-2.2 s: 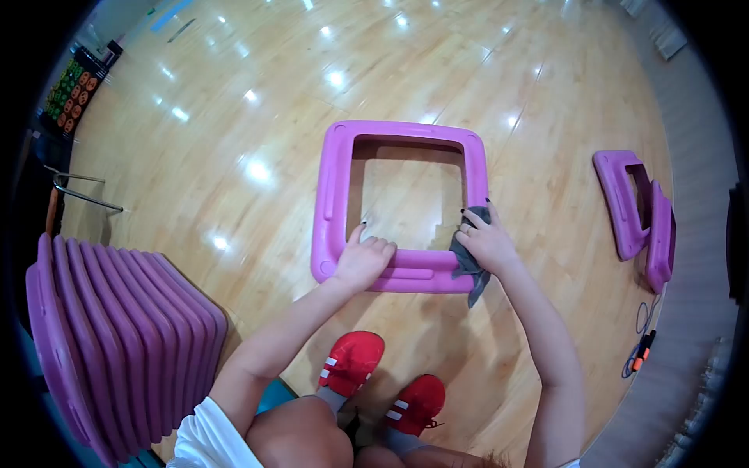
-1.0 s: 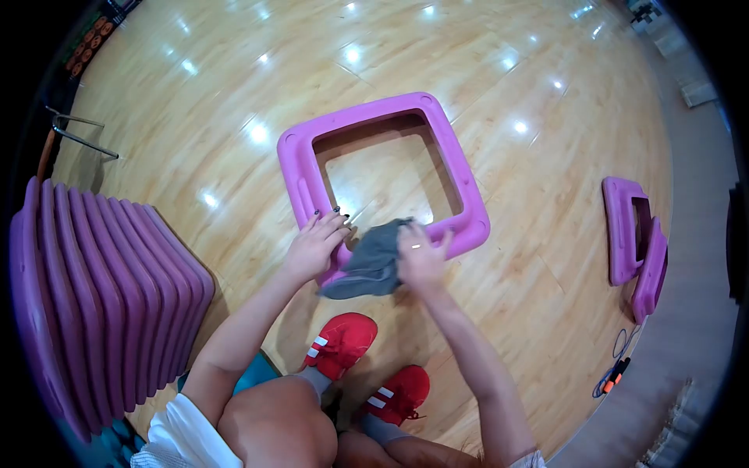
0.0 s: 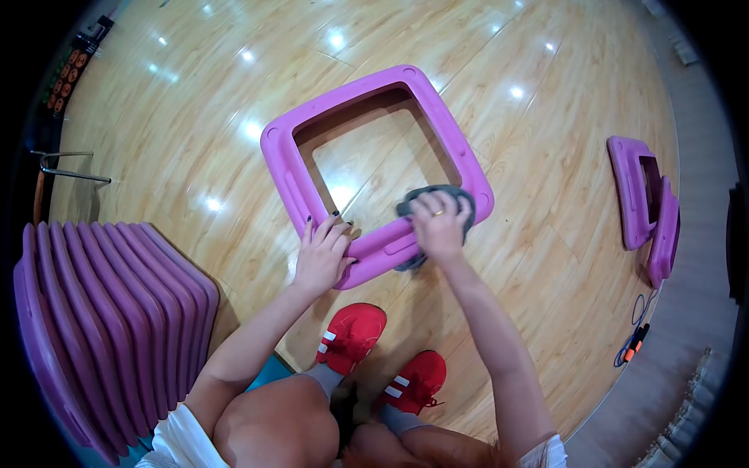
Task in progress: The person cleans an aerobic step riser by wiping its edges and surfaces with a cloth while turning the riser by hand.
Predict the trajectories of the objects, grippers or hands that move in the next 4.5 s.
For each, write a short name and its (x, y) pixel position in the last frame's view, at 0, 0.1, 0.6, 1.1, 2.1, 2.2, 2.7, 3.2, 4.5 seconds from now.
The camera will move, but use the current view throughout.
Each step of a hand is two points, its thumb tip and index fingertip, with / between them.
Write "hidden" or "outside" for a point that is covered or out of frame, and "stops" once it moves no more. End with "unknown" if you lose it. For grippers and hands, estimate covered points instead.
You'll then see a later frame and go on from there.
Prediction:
purple square step riser: (376, 174) (375, 174) (383, 171) (387, 173) (389, 174) (389, 175) (391, 173) (396, 165) (400, 158)
dark gray cloth: (434, 218) (453, 206) (425, 222) (467, 209) (469, 218) (469, 218) (429, 243) (466, 227) (449, 237)
left hand: (352, 262)/(346, 240) (352, 262)/(347, 240) (350, 260)/(349, 239) (350, 261)/(350, 238) (352, 259)/(349, 239) (349, 260)/(350, 237) (349, 259)/(350, 237) (357, 241)/(355, 221) (353, 231)/(362, 212)
right hand: (413, 216)/(415, 205) (448, 201)/(448, 188) (375, 234)/(374, 223) (454, 190)/(459, 183) (453, 189)/(462, 184) (450, 189)/(459, 185) (377, 232)/(380, 229) (486, 204)/(494, 202) (463, 224)/(460, 211)

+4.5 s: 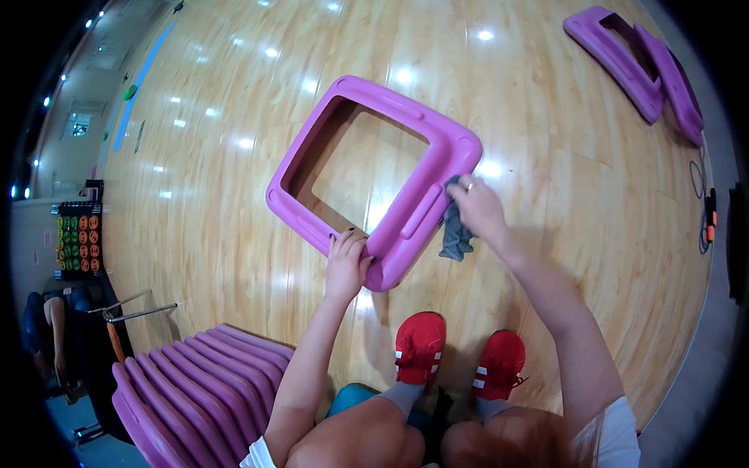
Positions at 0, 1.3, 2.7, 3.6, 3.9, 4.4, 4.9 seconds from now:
purple square step riser: (372, 178) (370, 178) (391, 149) (383, 161) (375, 177) (366, 189) (350, 206)
dark gray cloth: (456, 220) (429, 248) (487, 164) (492, 158) (485, 179) (480, 190) (475, 223)
left hand: (368, 259)/(366, 241) (363, 255)/(366, 241) (430, 181)/(414, 178) (431, 195)/(413, 192) (427, 233)/(411, 230) (428, 240)/(410, 231) (402, 252)/(384, 234)
right hand: (462, 200)/(453, 191) (419, 275)/(402, 266) (451, 123)/(445, 118) (460, 153)/(460, 143) (454, 166)/(459, 155) (463, 157)/(468, 153) (471, 194)/(475, 191)

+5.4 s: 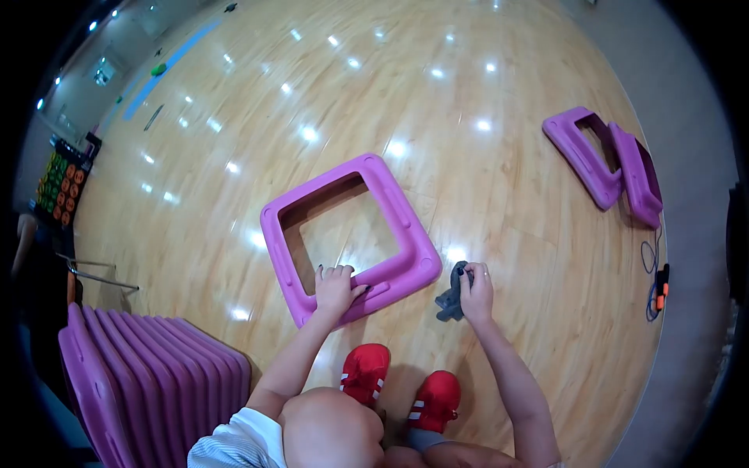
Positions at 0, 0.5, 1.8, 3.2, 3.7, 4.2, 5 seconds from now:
purple square step riser: (349, 242) (350, 244) (336, 245) (320, 253) (303, 259) (334, 237) (330, 187)
dark gray cloth: (454, 292) (432, 293) (371, 271) (278, 171) (280, 221) (308, 232) (389, 153)
left hand: (365, 286)/(351, 273) (349, 293)/(336, 273) (299, 326)/(287, 308) (265, 242)/(264, 208) (273, 239)/(257, 219) (280, 261)/(271, 230) (352, 187)/(351, 128)
right hand: (464, 272)/(468, 268) (440, 271)/(443, 265) (371, 249)/(373, 241) (279, 209)/(276, 151) (275, 263)/(286, 163) (298, 252)/(296, 221) (399, 152)/(399, 136)

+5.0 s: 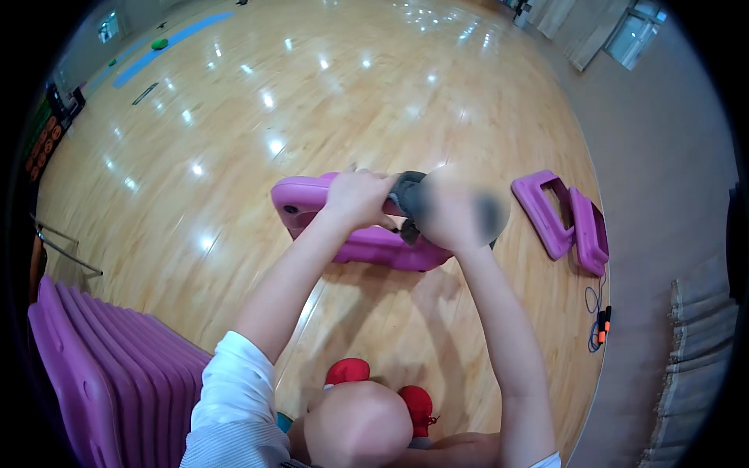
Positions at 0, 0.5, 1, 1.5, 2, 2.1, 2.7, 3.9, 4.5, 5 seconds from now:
purple square step riser: (374, 220) (394, 217) (421, 228) stops
dark gray cloth: (421, 202) (447, 203) (472, 224) (486, 226) (473, 215) (472, 215) (495, 218) (488, 221) (470, 215) (464, 223)
left hand: (393, 224)/(401, 178) (390, 210)/(387, 180) (451, 238)/(454, 205) (450, 229)/(459, 200) (446, 224)/(448, 199) (445, 222)/(446, 197) (452, 225)/(459, 197) stops
right hand: (430, 204)/(431, 191) (459, 227)/(475, 198) (470, 236)/(492, 208) (473, 234)/(495, 213) (469, 231)/(491, 203) (470, 229)/(492, 199) (479, 233)/(499, 211) (469, 226)/(489, 209) (462, 230)/(485, 211) (459, 230)/(479, 213)

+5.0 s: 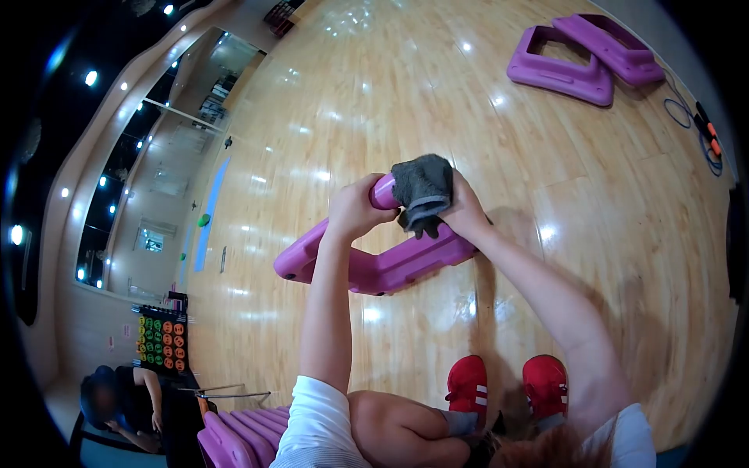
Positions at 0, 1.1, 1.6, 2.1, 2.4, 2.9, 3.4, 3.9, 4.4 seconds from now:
dark gray cloth: (423, 191) (441, 207) (450, 189) (457, 210) (442, 196) (472, 216) (467, 215) (467, 219) (478, 245)
right hand: (423, 201)/(430, 167) (454, 232)/(456, 201) (412, 208)/(417, 182) (417, 220)/(421, 197) (405, 187)/(411, 164) (431, 215)/(438, 202) (427, 219)/(431, 201) (439, 228)/(445, 202) (459, 239)/(467, 228)

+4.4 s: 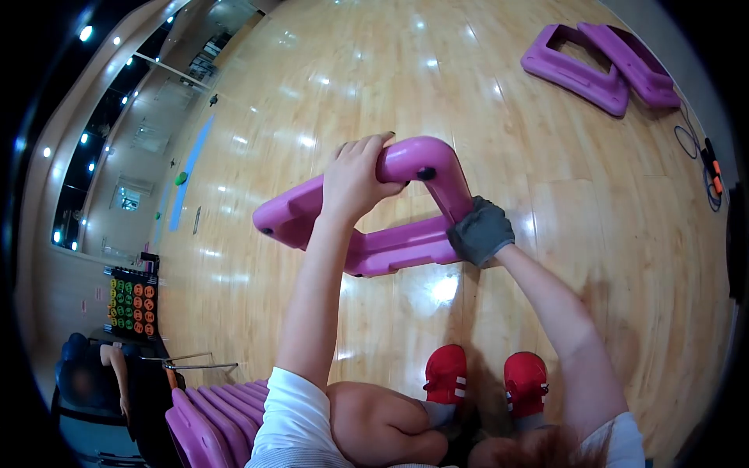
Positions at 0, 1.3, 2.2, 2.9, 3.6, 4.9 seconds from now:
purple square step riser: (369, 211) (419, 239) (411, 254) (394, 252) stops
dark gray cloth: (480, 232) (488, 255) (490, 268) (481, 290) (479, 235) (465, 244)
left hand: (401, 181)/(393, 140) (435, 184)/(425, 158) (461, 327)/(454, 302) (436, 323)/(429, 296) (430, 328)/(425, 301) (430, 328)/(424, 302)
right hand: (461, 222)/(469, 212) (474, 240)/(486, 239) (477, 258)/(481, 257) (465, 288)/(471, 287) (459, 221)/(469, 224) (447, 221)/(464, 223)

